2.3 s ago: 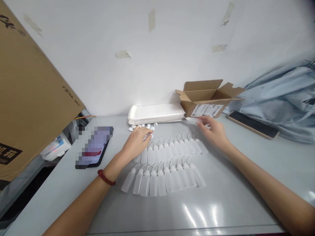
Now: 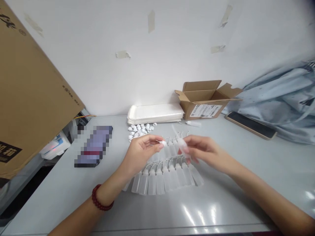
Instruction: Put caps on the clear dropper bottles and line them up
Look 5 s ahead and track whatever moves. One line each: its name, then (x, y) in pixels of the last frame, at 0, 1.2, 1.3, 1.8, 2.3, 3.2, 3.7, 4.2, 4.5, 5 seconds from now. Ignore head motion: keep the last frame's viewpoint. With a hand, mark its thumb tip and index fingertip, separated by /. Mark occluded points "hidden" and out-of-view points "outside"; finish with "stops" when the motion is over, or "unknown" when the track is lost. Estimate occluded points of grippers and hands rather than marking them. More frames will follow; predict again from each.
clear dropper bottle: (183, 147) (176, 157) (176, 158) (177, 158) (179, 159) (177, 151) stops
small white cap: (163, 143) (165, 152) (165, 152) (167, 153) (168, 154) (168, 152) (166, 153) (167, 152) (168, 154) (169, 154)
left hand: (164, 145)/(163, 141) (168, 151)/(168, 157) (168, 151)/(167, 160) (169, 153)/(169, 157) (172, 158)/(174, 159) (170, 152)/(170, 164) (169, 156)/(166, 167) (170, 151)/(168, 166) (170, 155)/(165, 168) (171, 153)/(167, 171)
right hand: (183, 150)/(181, 152) (177, 151)/(176, 153) (177, 152)/(176, 153) (178, 150)/(177, 154) (178, 149)/(177, 155) (180, 150)/(177, 154) (181, 152)/(177, 156) stops

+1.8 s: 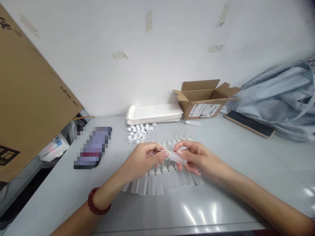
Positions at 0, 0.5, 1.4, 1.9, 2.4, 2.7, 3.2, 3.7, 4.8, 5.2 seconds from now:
clear dropper bottle: (177, 158) (178, 159) (177, 151) (175, 152) (176, 152) (176, 153) (177, 152) (174, 156) (195, 123) (194, 123)
small white cap: (166, 153) (167, 154) (168, 152) (166, 153) (166, 152) (167, 154) (168, 154) (167, 158) (187, 122) (187, 122)
left hand: (168, 153)/(168, 158) (171, 158)/(173, 159) (170, 152)/(170, 164) (168, 156)/(165, 167) (169, 151)/(167, 166) (170, 156)/(164, 168) (170, 154)/(166, 171) (171, 162)/(162, 173) (139, 141)/(146, 140) (140, 142)/(146, 139)
right hand: (177, 150)/(176, 154) (178, 149)/(176, 155) (179, 150)/(177, 154) (180, 152)/(177, 156) (181, 153)/(175, 151) (181, 152)/(176, 156) (182, 153)/(176, 150) (180, 150)/(177, 157) (198, 124)/(197, 122) (197, 124)/(197, 122)

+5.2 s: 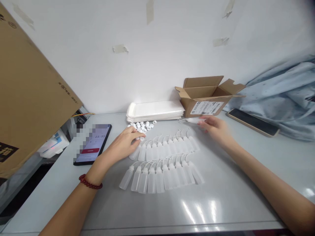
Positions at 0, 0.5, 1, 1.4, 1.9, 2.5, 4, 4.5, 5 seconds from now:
clear dropper bottle: (194, 144) (194, 144) (194, 144) (194, 143) (195, 141) (187, 147) (177, 152) (178, 153) (180, 153)
small white cap: hidden hidden (140, 132) (142, 130) (145, 130) (161, 143) (166, 149) (168, 150) (169, 152)
left hand: (140, 139)/(146, 137) (141, 137)/(143, 138) (142, 132)/(144, 131) (142, 129)/(143, 131) (146, 129)/(145, 135) (164, 144)/(163, 142) (168, 149)/(166, 159) (168, 150)/(166, 159) (170, 155)/(172, 155)
right hand: (199, 122)/(199, 120) (200, 124)/(198, 120) (201, 123)/(200, 120) (194, 138)/(198, 140) (195, 140)/(203, 146) (186, 145)/(188, 150) (178, 145)/(176, 149) (177, 145)/(175, 148) (178, 145)/(178, 149)

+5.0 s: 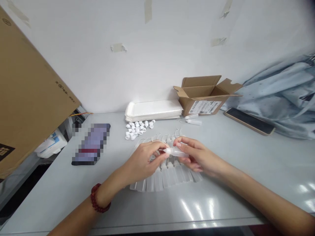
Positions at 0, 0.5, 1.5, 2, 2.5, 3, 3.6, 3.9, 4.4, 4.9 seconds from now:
clear dropper bottle: (178, 152) (174, 146) (175, 148) (176, 147) (176, 150) (175, 152) (192, 121) (198, 121) stops
small white cap: (168, 151) (165, 147) (167, 150) (168, 149) (168, 152) (168, 155) (186, 121) (192, 121) stops
left hand: (168, 154)/(171, 154) (166, 144)/(166, 159) (169, 151)/(166, 165) (169, 151)/(167, 165) (171, 154)/(164, 168) (171, 159)/(165, 164) (133, 137)/(135, 138) (132, 138)/(136, 138) (131, 139)/(135, 139) (133, 136)/(136, 132)
right hand: (176, 144)/(177, 148) (177, 148)/(172, 143) (179, 146)/(175, 150) (180, 145)/(175, 146) (179, 146)/(176, 149) (178, 145)/(178, 151) (195, 121)/(193, 120) (197, 122)/(196, 120) (201, 124)/(199, 120) (199, 125)/(198, 126)

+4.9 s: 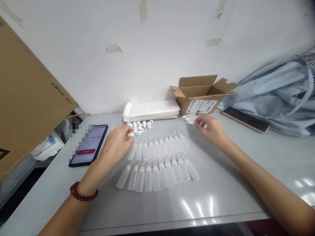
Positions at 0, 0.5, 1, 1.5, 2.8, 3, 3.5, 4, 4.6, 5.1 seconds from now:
clear dropper bottle: (184, 142) (185, 142) (182, 142) (174, 159) (170, 150) (170, 149) (169, 148) (171, 150) stops
small white cap: (131, 134) (143, 137) (158, 142) (162, 149) (159, 145) (160, 145) (160, 145) (161, 148) (162, 150) (162, 150)
left hand: (131, 136)/(134, 133) (145, 139)/(147, 136) (160, 144)/(159, 140) (164, 149)/(163, 146) (162, 144)/(159, 140) (162, 145)/(158, 139) (162, 143)/(161, 148) (164, 148)/(163, 155) (164, 147)/(161, 162) (167, 153)/(168, 153)
right hand: (196, 125)/(195, 125) (184, 139)/(192, 144) (181, 138)/(182, 147) (171, 152)/(172, 164) (170, 152)/(167, 160) (170, 150)/(168, 161) (172, 150)/(167, 160) (172, 152)/(168, 160) (172, 152)/(166, 155) (173, 150)/(173, 159)

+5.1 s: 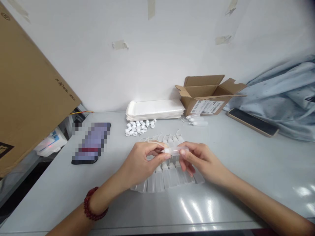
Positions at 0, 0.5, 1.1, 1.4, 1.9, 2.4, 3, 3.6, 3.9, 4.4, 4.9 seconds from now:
clear dropper bottle: (177, 151) (178, 150) (178, 150) (178, 149) (179, 148) (178, 150) (178, 143) (199, 120) (202, 118) (202, 124) (203, 126)
small white cap: (167, 151) (167, 149) (168, 151) (167, 150) (169, 148) (168, 150) (172, 143) (191, 119) (194, 117) (196, 124) (197, 126)
left hand: (171, 154)/(173, 155) (168, 147)/(166, 163) (169, 150)/(168, 162) (169, 153)/(169, 159) (169, 148)/(171, 161) (170, 151)/(169, 166) (160, 145)/(163, 146) (136, 135)/(138, 134) (138, 135)/(140, 134) (134, 136)/(139, 135) (134, 136)/(139, 135)
right hand: (178, 151)/(177, 160) (178, 153)/(174, 155) (181, 150)/(177, 153) (182, 148)/(181, 155) (184, 145)/(179, 151) (183, 147)/(184, 159) (187, 137)/(187, 147) (204, 119)/(203, 120) (208, 116)/(208, 117) (207, 126)/(206, 124) (208, 127)/(205, 125)

